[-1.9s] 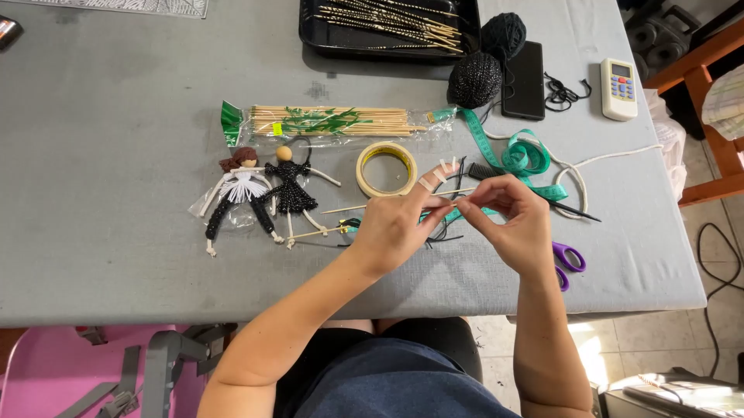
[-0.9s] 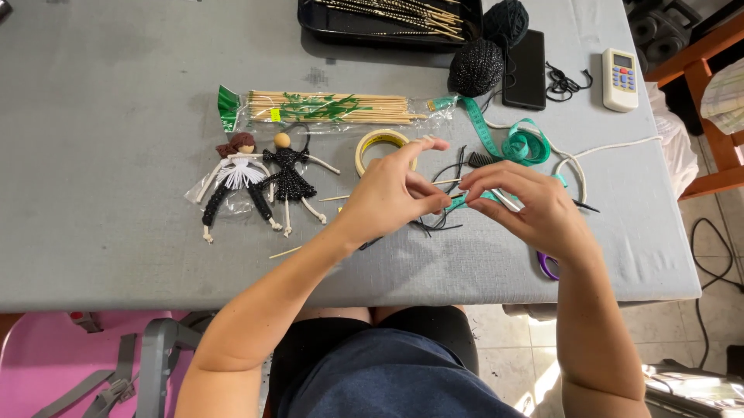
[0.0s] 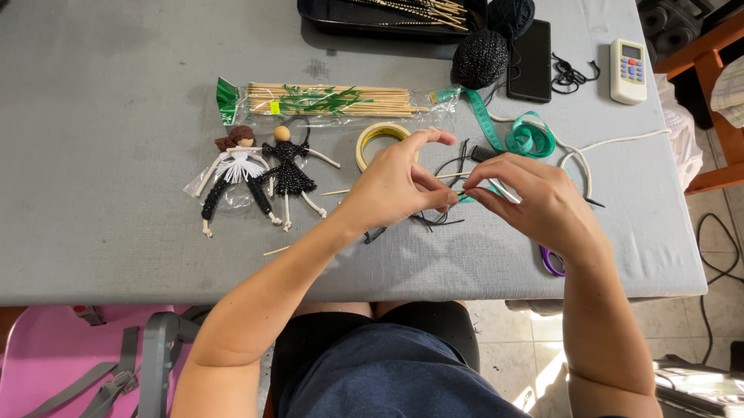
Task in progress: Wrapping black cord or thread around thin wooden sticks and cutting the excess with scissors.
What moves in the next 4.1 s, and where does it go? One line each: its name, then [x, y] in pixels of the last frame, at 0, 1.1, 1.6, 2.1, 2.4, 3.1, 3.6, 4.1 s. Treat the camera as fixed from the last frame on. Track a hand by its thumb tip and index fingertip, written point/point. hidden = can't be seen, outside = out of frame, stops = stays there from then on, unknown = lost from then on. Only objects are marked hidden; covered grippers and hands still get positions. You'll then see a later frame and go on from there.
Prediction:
thin wooden skewer: [363, 224] [364, 225] [370, 221] [372, 226] [375, 220] [424, 179] [461, 150] [461, 177]
black cord strand: [377, 233] [443, 220] [371, 240] [386, 229] [371, 239] [419, 201] [453, 175] [413, 154]
left hand: [446, 205]/[452, 147] [465, 211]/[471, 153] [469, 209]/[473, 148] [466, 212]/[471, 158] [466, 213]/[471, 149] [482, 155]/[457, 100] [438, 106]/[421, 57] [402, 146]/[393, 108]
right hand: [473, 190]/[468, 186] [479, 193]/[486, 198] [484, 219]/[493, 206] [481, 198]/[482, 193] [481, 194]/[483, 203] [442, 172]/[465, 149] [446, 138]/[454, 133] [423, 156]/[421, 149]

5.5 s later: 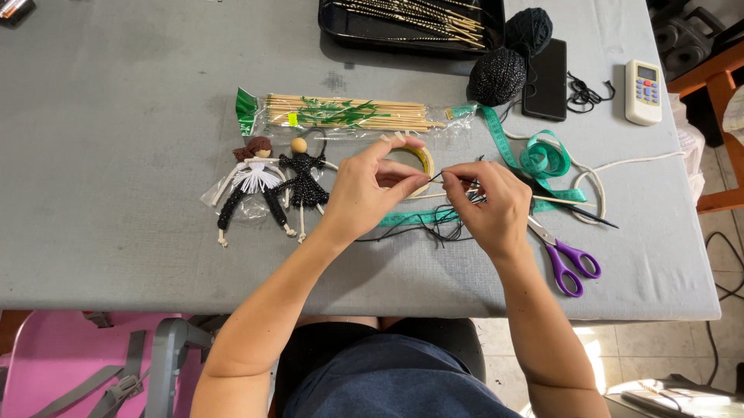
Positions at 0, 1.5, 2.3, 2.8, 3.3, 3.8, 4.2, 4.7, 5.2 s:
black cord strand: [437, 175] [433, 181] [432, 185] [432, 184] [431, 185] [428, 185] [418, 184] stops
left hand: [428, 182]/[419, 146] [420, 183]/[417, 190] [422, 190]/[424, 171] [428, 190]/[429, 179] [427, 189]/[425, 175] [426, 188]/[426, 167] stops
right hand: [444, 169]/[447, 174] [440, 175]/[442, 179] [440, 179]/[443, 184] [444, 176]/[447, 182] [441, 180]/[444, 184] stops

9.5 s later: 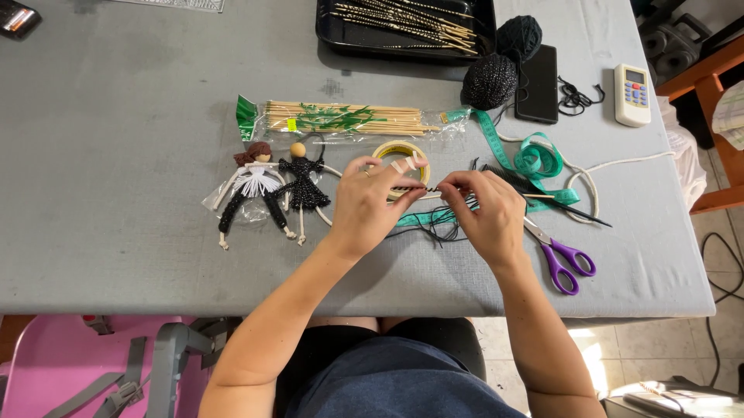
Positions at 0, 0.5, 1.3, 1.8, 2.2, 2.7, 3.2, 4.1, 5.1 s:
thin wooden skewer: [460, 192] [457, 191] [450, 192] [449, 191] [446, 188] [444, 189] [448, 191] [453, 202] [453, 200]
black cord strand: [418, 189] [423, 190] [434, 192] [435, 190] [431, 186] [427, 188] [428, 190] [431, 198] hidden
left hand: [420, 189]/[422, 164] [426, 187]/[429, 162] [429, 185]/[440, 174] [430, 181]/[439, 163] [433, 185]/[437, 161] [436, 186]/[437, 157] [447, 187]/[442, 156] [438, 195]/[448, 170] [442, 199]/[449, 201]
right hand: [441, 183]/[447, 185] [447, 181]/[450, 186] [446, 184]/[450, 187] [444, 184]/[449, 185] [447, 183]/[451, 186] [448, 183]/[451, 185] [452, 185]/[455, 188] [454, 174]/[456, 172] [456, 195]/[475, 165]

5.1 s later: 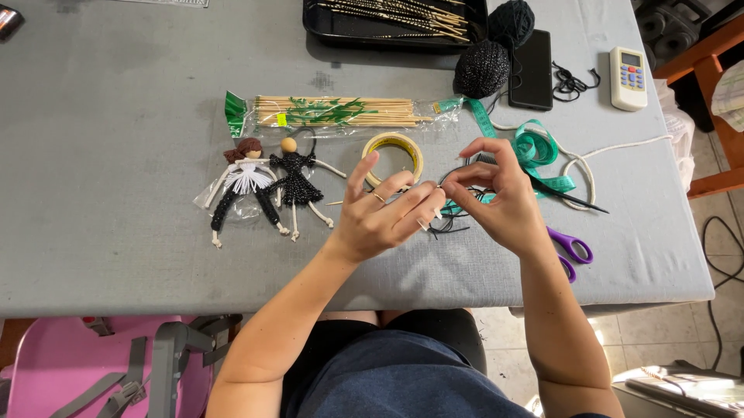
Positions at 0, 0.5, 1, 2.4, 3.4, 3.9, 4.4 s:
thin wooden skewer: [444, 192] [443, 190] [446, 189] [451, 197] stops
black cord strand: hidden hidden [422, 188] hidden [434, 199] stops
left hand: [432, 191]/[439, 193] [430, 194]/[439, 191] [435, 186]/[431, 169] [426, 190]/[444, 189] [445, 193]/[447, 177] [448, 191]/[453, 179] [446, 193]/[452, 154]
right hand: [448, 186]/[466, 155] [444, 186]/[464, 153] [438, 187]/[458, 179] [447, 194]/[451, 185] [458, 195]/[461, 196] [462, 195]/[461, 195] [465, 197]/[468, 192]

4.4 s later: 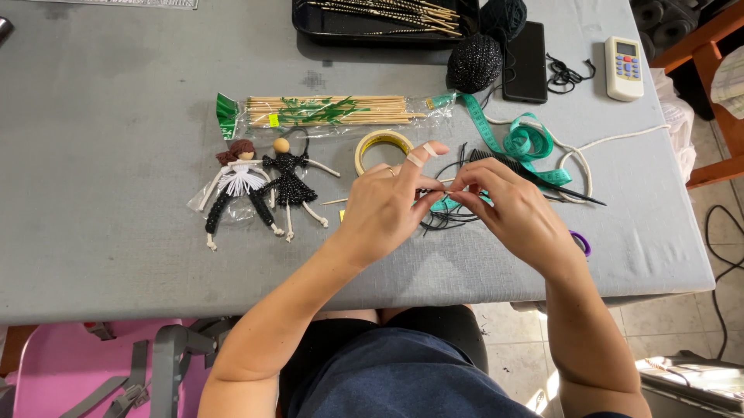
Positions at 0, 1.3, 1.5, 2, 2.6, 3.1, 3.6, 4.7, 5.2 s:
thin wooden skewer: [449, 193] [437, 187] [434, 190] [395, 181] [388, 167] [394, 171] [413, 181] [409, 183] [412, 201]
black cord strand: [425, 192] [423, 185] [425, 189] [374, 176] [358, 166] [365, 170] [385, 179] [385, 184] [390, 196]
bunch of loose black cords: [442, 218] [442, 218] [442, 218] [442, 218] [452, 223] [483, 224] stops
left hand: [437, 190]/[442, 150] [427, 182]/[429, 155] [424, 182]/[436, 155] [388, 177]/[392, 149] [364, 167]/[369, 139] [375, 170]/[379, 143] [394, 177]/[393, 155] [398, 183]/[389, 150] [405, 201]/[407, 166]
right hand: [457, 193]/[460, 188] [443, 189]/[455, 180] [439, 194]/[445, 179] [475, 200]/[472, 214] [460, 227]/[459, 219] [363, 223]/[370, 219] [429, 178]/[428, 177] [415, 181]/[415, 179] [405, 153]/[400, 149]

